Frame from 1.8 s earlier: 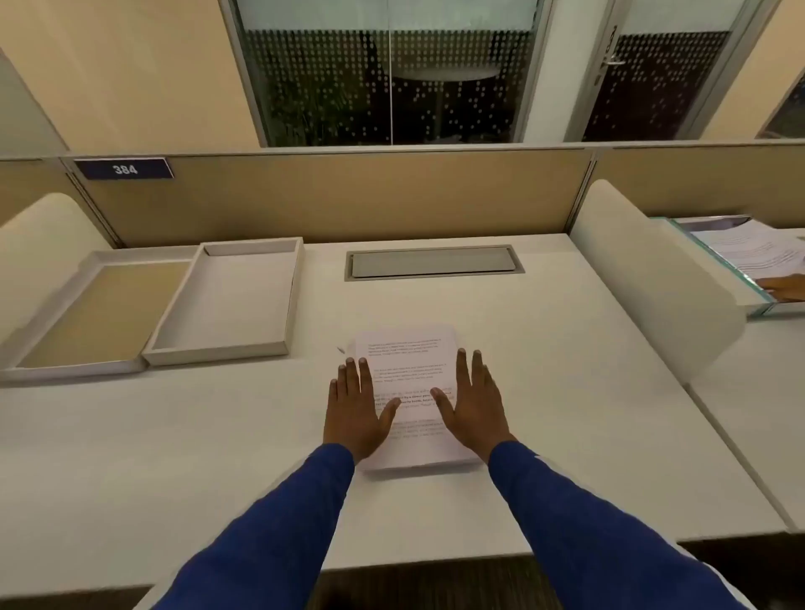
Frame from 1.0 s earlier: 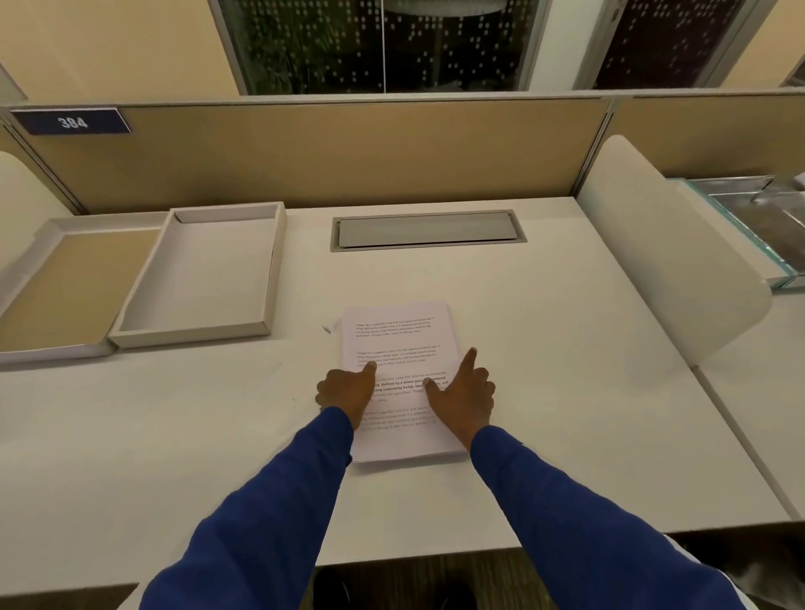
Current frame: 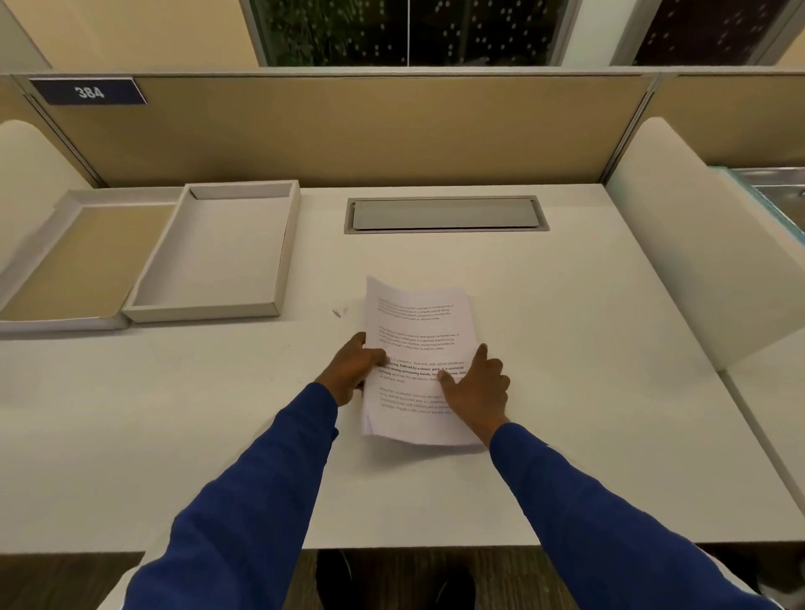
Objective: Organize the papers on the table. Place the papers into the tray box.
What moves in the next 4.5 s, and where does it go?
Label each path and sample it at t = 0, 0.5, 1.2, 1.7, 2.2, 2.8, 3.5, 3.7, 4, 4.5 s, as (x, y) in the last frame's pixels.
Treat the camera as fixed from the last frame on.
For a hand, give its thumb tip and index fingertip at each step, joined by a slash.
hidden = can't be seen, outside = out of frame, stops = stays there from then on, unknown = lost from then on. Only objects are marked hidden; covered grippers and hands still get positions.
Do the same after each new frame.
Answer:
stack of printed papers: (421, 361) (410, 344) (412, 314) (405, 318) (406, 316) (408, 305) (410, 302) (417, 304) (404, 294) (342, 290)
left hand: (386, 361)/(384, 342) (369, 354)/(363, 319) (335, 251)/(358, 253) (332, 232)/(354, 255) (334, 231)/(357, 257) (370, 276)/(365, 253) (368, 287)/(364, 264) (370, 330)/(366, 309) (358, 327)/(356, 308) (304, 309)/(299, 298)
right hand: (441, 370)/(487, 346) (452, 329)/(449, 323) (485, 252)/(465, 253) (482, 240)/(458, 251) (479, 240)/(456, 260) (444, 281)/(453, 261) (445, 294)/(455, 274) (440, 342)/(449, 322) (431, 338)/(442, 319) (379, 308)/(385, 298)

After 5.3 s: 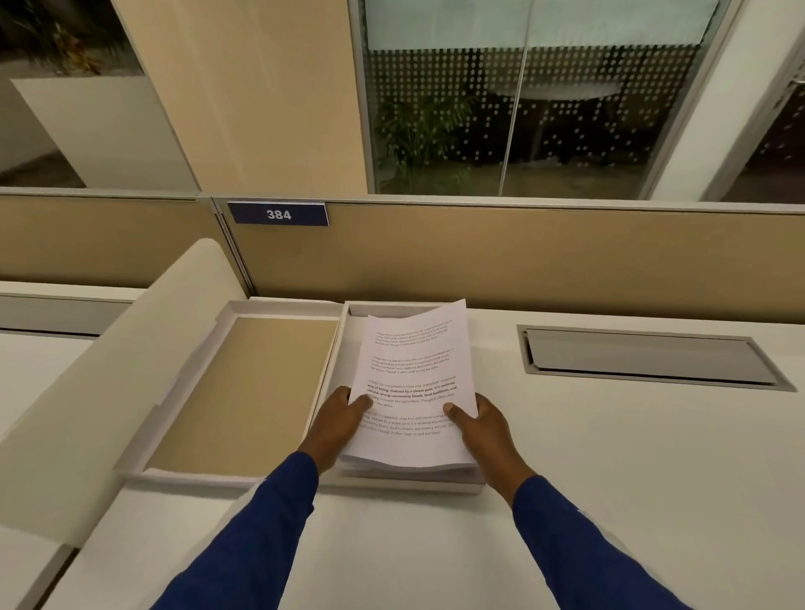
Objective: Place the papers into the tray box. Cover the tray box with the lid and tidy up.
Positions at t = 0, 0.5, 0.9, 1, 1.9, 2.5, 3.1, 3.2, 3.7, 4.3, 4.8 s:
green and white box lid: (245, 394) (245, 394) (245, 394) (245, 394) (245, 394) (245, 385) (229, 336) (245, 328) (383, 377) (387, 405) (386, 415)
left hand: (370, 397)/(365, 400) (363, 409)/(357, 399) (362, 407)/(354, 398) (360, 407)/(351, 401) (290, 441)/(270, 428) (220, 460)/(189, 460) (235, 402)/(182, 385) (249, 400)/(198, 372) (349, 465)/(377, 427) (311, 446)/(276, 443) (290, 472)/(287, 498)
right hand: (447, 402)/(451, 392) (430, 399)/(442, 397) (428, 401)/(443, 400) (429, 399)/(446, 398) (443, 425)/(464, 388) (437, 433)/(457, 397) (460, 442)/(477, 407) (460, 444)/(476, 408) (462, 462)/(459, 446) (450, 455)/(463, 438) (451, 487)/(465, 463)

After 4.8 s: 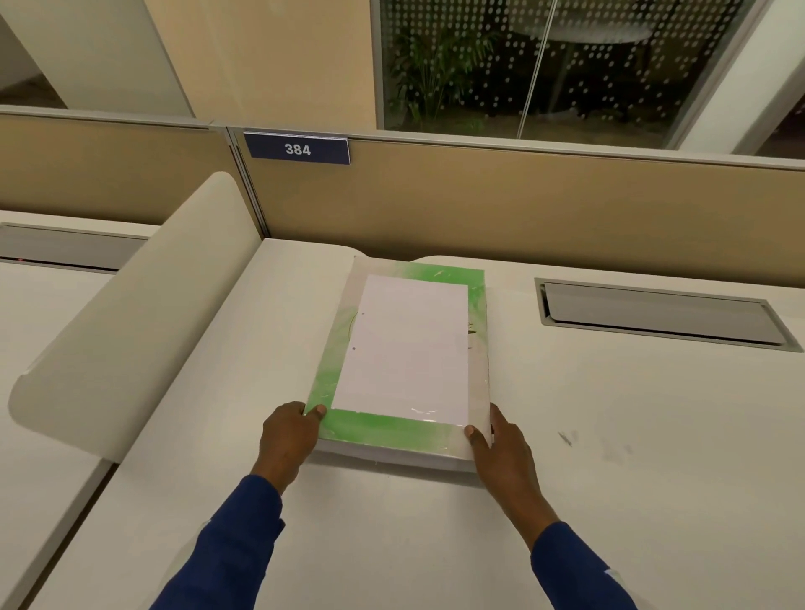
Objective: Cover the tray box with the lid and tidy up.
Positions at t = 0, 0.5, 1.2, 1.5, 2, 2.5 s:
green and white box lid: (406, 357) (410, 359) (409, 359) (408, 356) (414, 316) (413, 310)
left hand: (316, 405)/(313, 428) (371, 361)/(345, 321) (385, 370)/(356, 326) (391, 458)/(362, 371) (399, 395)/(375, 327) (402, 393)/(378, 334)
right hand: (471, 424)/(484, 403) (439, 363)/(476, 332) (423, 368)/(464, 330) (404, 456)/(448, 380) (415, 398)/(451, 334) (426, 401)/(454, 339)

